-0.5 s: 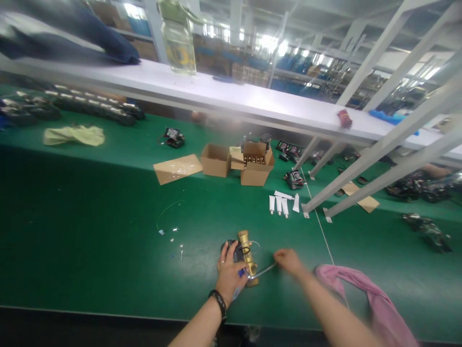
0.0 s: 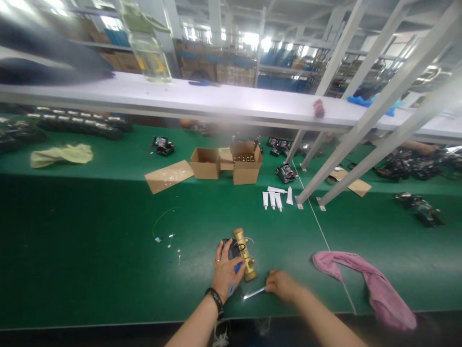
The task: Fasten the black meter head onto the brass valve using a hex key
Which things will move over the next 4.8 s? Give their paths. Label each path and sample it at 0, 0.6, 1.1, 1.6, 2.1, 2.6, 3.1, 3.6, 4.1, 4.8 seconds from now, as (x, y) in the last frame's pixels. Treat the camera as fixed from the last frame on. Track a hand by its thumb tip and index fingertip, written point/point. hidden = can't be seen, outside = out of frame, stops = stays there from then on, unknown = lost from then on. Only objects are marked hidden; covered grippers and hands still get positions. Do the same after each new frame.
silver hex key: (256, 292) (253, 261) (253, 259) (257, 259) (260, 258) (259, 260) (257, 258) (255, 262) (248, 263) (261, 262)
left hand: (242, 263)/(244, 261) (242, 267)/(242, 262) (242, 270)/(243, 260) (238, 269)/(246, 257) (242, 266)/(245, 258) (241, 268)/(246, 258) (240, 271)/(245, 260) (241, 273)/(245, 258) (243, 273)/(246, 258) (242, 269)/(245, 258)
right hand: (267, 289)/(269, 293) (257, 268)/(255, 272) (250, 263)/(253, 267) (257, 260)/(256, 269) (261, 259)/(262, 270) (259, 259)/(255, 268) (257, 260)/(251, 266) (256, 261)/(250, 263) (249, 264)/(242, 262) (247, 265)/(241, 264)

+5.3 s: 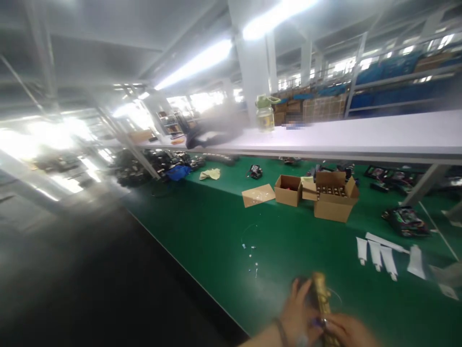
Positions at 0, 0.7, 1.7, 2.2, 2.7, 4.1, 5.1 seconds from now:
brass valve with black meter head: (319, 305) (323, 301) (324, 302) (322, 303) (317, 285) (328, 308) (319, 297)
silver hex key: (328, 323) (334, 320) outside outside hidden (352, 332) hidden
left hand: (325, 342)/(325, 319) (320, 329)/(331, 311) (324, 320)/(332, 317) (324, 319)/(328, 315) (322, 310)/(320, 290) (326, 323)/(331, 314) (322, 318)/(326, 313)
right hand: (329, 326)/(319, 322) (330, 322)/(325, 324) (332, 326)/(325, 317) outside (276, 273)/(276, 267) (355, 334)/(344, 325) (323, 317)/(322, 321)

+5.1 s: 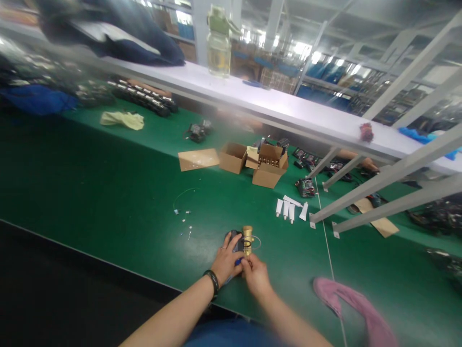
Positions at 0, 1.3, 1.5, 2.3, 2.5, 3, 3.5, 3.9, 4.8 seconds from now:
silver hex key: hidden (251, 258) (268, 257) (256, 268) (256, 268) (254, 258) (254, 260) (253, 262) (225, 294)
right hand: (244, 262)/(242, 265) (254, 275)/(250, 272) (263, 268)/(262, 276) (261, 269)/(257, 277) (260, 271)/(257, 278) (259, 259)/(257, 267) (258, 262)/(258, 270) (258, 264)/(257, 272) (230, 277)/(226, 284)

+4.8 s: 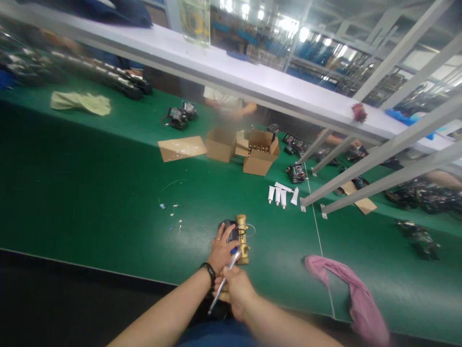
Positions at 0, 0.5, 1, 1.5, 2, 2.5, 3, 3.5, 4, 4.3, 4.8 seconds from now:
silver hex key: (222, 284) (247, 291) (242, 246) (255, 248) (238, 283) (241, 268) (224, 288) (244, 291) hidden hidden hidden
left hand: (239, 250)/(241, 246) (237, 251)/(241, 246) (237, 251)/(240, 244) (237, 251)/(238, 245) (235, 246)/(240, 246) (237, 250)/(241, 246) (234, 249)/(241, 246) (234, 257)/(239, 235) (217, 258)/(240, 232) (219, 255)/(238, 232) (223, 262)/(237, 233)
right hand: (227, 268)/(223, 274) (237, 247)/(234, 252) (242, 247)/(239, 249) (236, 250)/(238, 250) (237, 244)/(232, 249) (237, 267)/(234, 275) (237, 250)/(232, 255) (235, 245)/(231, 248) (237, 248)/(239, 247) stops

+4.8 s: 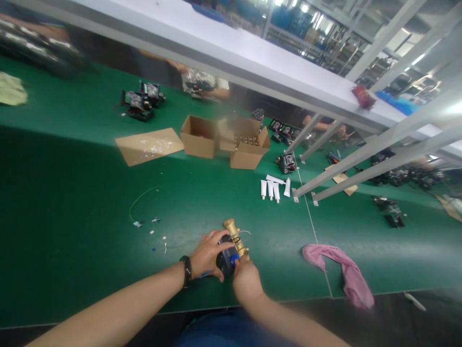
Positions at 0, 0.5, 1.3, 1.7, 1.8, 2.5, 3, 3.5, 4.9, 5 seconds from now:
brass valve with black meter head: (232, 248) (224, 253) (222, 256) (223, 252) (224, 252) (231, 251) (238, 254) (241, 252) (230, 254) (231, 254)
silver hex key: hidden hidden (244, 302) (261, 292) (264, 291) (281, 281) (276, 254) (265, 251) (254, 255) (254, 257)
left hand: (224, 283)/(235, 245) (237, 277)/(238, 258) (239, 285)/(245, 269) (242, 283)/(232, 277) unknown
right hand: (239, 261)/(239, 262) (238, 257)/(238, 262) outside/(237, 323) unknown

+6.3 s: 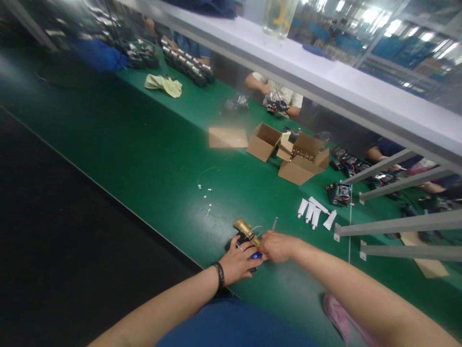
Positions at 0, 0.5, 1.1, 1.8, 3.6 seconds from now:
silver hex key: (273, 229) (271, 229) (268, 239) (265, 251) (279, 283)
left hand: (253, 278)/(266, 261) (252, 276)/(263, 260) (257, 276)/(262, 261) (253, 275)/(266, 261) (244, 257)/(252, 242)
right hand: (265, 259)/(266, 260) (260, 257)/(264, 258) (259, 253)/(259, 256) (264, 255)/(260, 250) (279, 251)/(275, 261)

